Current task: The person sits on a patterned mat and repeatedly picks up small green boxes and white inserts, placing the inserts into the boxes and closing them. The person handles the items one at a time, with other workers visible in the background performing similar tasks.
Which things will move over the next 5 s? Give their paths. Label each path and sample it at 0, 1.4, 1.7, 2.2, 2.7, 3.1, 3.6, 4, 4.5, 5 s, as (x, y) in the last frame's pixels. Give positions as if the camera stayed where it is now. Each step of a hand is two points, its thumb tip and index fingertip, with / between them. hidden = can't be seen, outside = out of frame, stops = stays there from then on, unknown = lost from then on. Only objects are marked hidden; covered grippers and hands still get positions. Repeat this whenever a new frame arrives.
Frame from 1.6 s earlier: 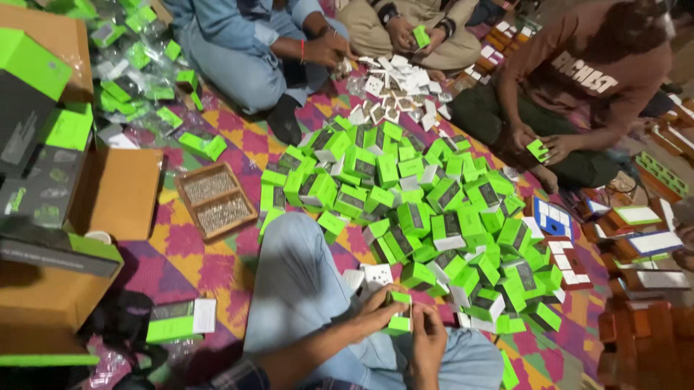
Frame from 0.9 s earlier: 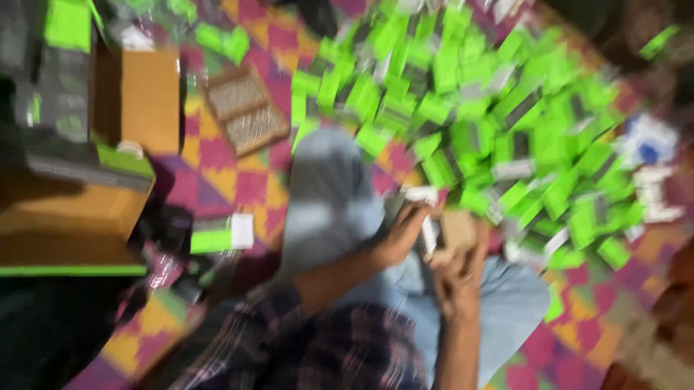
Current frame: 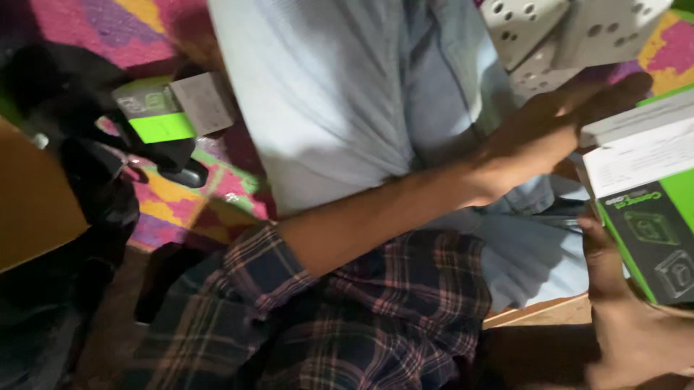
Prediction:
small green and black box: (608, 41) (608, 41) (608, 41) (608, 41) (610, 70) (570, 177) (544, 186) (508, 176) (512, 169) (520, 175)
left hand: (610, 108)/(613, 86) (476, 100)/(474, 113) (458, 18)/(460, 32) (458, 2)/(454, 9) (511, 102)/(522, 27) (498, 131)/(574, 112) (479, 142)/(546, 126) (463, 137)/(515, 126) (460, 132)/(504, 119) (478, 136)/(517, 118)

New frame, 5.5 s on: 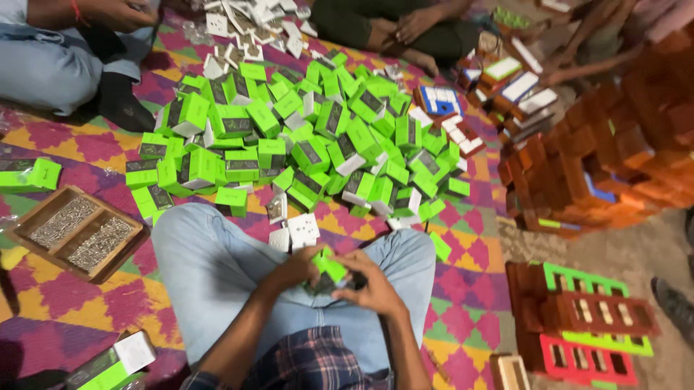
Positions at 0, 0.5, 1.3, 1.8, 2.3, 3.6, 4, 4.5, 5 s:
small green and black box: (329, 271) (319, 296) (324, 292) (353, 280) (350, 272) (355, 264) (355, 241) (410, 188) hidden
white socket insert: hidden hidden hidden (352, 275) (347, 271) hidden hidden (319, 239) (319, 239)
left hand: (316, 281)/(330, 261) (321, 294)/(317, 300) (322, 305)/(320, 304) (335, 294)/(351, 261) (349, 283)/(340, 265) (331, 266)/(324, 243) (297, 232)/(289, 222) (298, 227)/(292, 225) (277, 231)/(277, 231)
right hand: (334, 296)/(331, 260) (336, 316)/(328, 275) (344, 303)/(335, 263) (376, 257)/(374, 247) (360, 280)/(363, 251) (368, 265)/(355, 254) (349, 246)/(374, 224) (415, 198)/(402, 171) (309, 223)/(310, 203)

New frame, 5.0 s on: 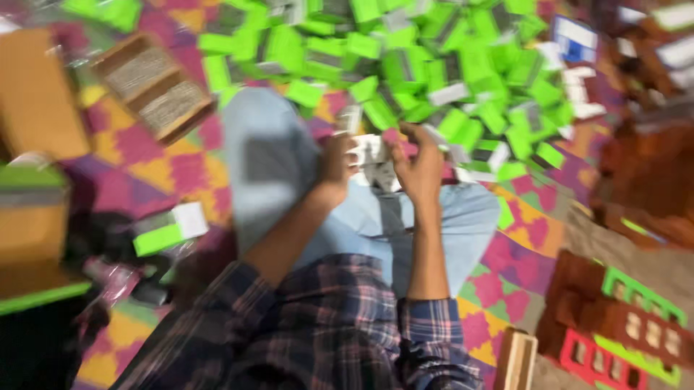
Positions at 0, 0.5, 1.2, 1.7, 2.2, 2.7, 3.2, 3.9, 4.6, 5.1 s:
small green and black box: (395, 100) (401, 102) (380, 172) (386, 176) (382, 173) (382, 176) stops
left hand: (348, 141)/(348, 141) (357, 152)/(358, 152) (372, 174)/(385, 156) (391, 184)/(389, 152) (394, 189)/(384, 155) (394, 189)/(382, 157) (395, 192)/(387, 163) (397, 187)/(397, 164) (393, 180)/(390, 163) (394, 183)/(391, 165)
right hand: (392, 145)/(401, 123) (392, 105)/(403, 114) (388, 203)/(404, 159) (383, 203)/(409, 170) (387, 207)/(407, 169) (389, 205)/(409, 169) (386, 208)/(404, 173) (395, 200)/(415, 170) (382, 198)/(408, 170) (382, 202)/(408, 177)

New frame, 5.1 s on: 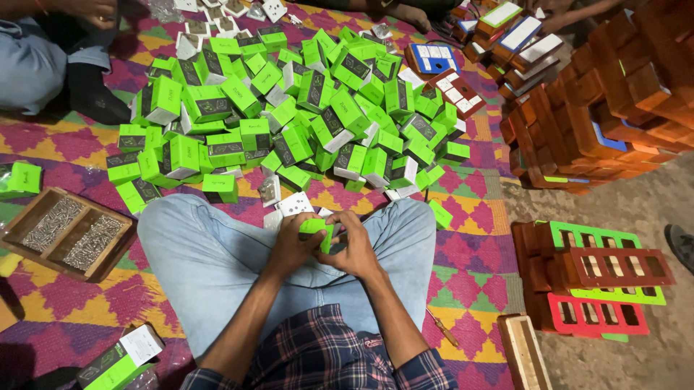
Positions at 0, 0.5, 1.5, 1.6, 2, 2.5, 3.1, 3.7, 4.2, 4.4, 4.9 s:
white socket insert: hidden hidden hidden (330, 241) (327, 237) (325, 235) (322, 233) (318, 231) (310, 238) (314, 231) (317, 242)
left hand: (325, 231)/(317, 217) (323, 238)/(317, 224) (329, 235)/(328, 228) (324, 230)/(327, 225) (319, 226)/(323, 223) (316, 235)/(323, 221) (321, 222)/(304, 218) (309, 218)/(306, 223) (293, 210)/(313, 210) (286, 213)/(322, 216) (320, 224)/(331, 223)
right hand: (320, 251)/(331, 220) (314, 256)/(333, 227) (333, 259)/(347, 229) (337, 257)/(348, 227) (338, 244)/(345, 230) (336, 232)/(340, 224) (317, 238)/(323, 221) (320, 258)/(327, 215) (316, 260)/(339, 213) (315, 261)/(323, 217) (316, 266)/(327, 228)

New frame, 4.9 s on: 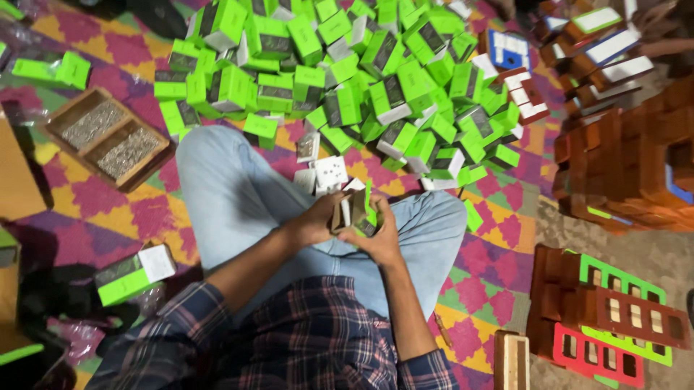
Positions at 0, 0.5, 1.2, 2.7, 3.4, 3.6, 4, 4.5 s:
small green and black box: (357, 211) (387, 213) (388, 192) hidden hidden hidden hidden hidden
small green and black box: (260, 130) (260, 130) (260, 130) hidden (261, 135) (260, 130) (338, 201) (352, 213)
white socket insert: (346, 212) (352, 194) stops
left hand: (350, 194)/(361, 197) (321, 177)/(323, 181) (311, 171)/(315, 180) (107, 95)/(98, 67) (268, 143)/(247, 125) (265, 147)/(254, 126) (312, 206)/(329, 176) (333, 226)/(339, 184)
right hand: (341, 236)/(361, 202) (385, 204)/(392, 198) (378, 199)/(411, 184) (336, 237)/(331, 220) (330, 240)/(328, 225) (331, 236)/(329, 220) (353, 219)/(359, 189) (344, 233)/(355, 187)

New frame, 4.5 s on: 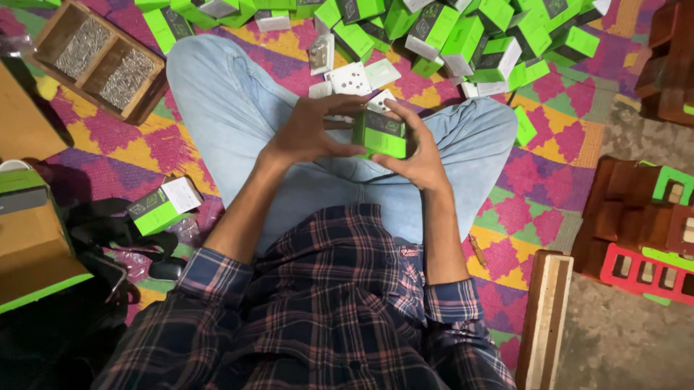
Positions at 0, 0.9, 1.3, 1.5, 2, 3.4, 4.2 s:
small green and black box: (382, 134) (411, 129) (403, 118) (385, 132) (372, 126) (398, 125) (391, 100)
white socket insert: hidden hidden (399, 117) (390, 122) (372, 133) (402, 128) hidden
left hand: (358, 154)/(364, 100) (308, 123)/(296, 80) (367, 118)/(363, 93) (367, 124)/(376, 95) (370, 125)/(359, 75) (376, 137)/(371, 78) (382, 142)/(379, 99)
right hand: (372, 161)/(385, 102) (394, 153)/(431, 118) (384, 144)/(429, 114) (362, 150)/(398, 103) (375, 140)/(387, 104) (435, 131)/(395, 112) (414, 120)/(441, 106)

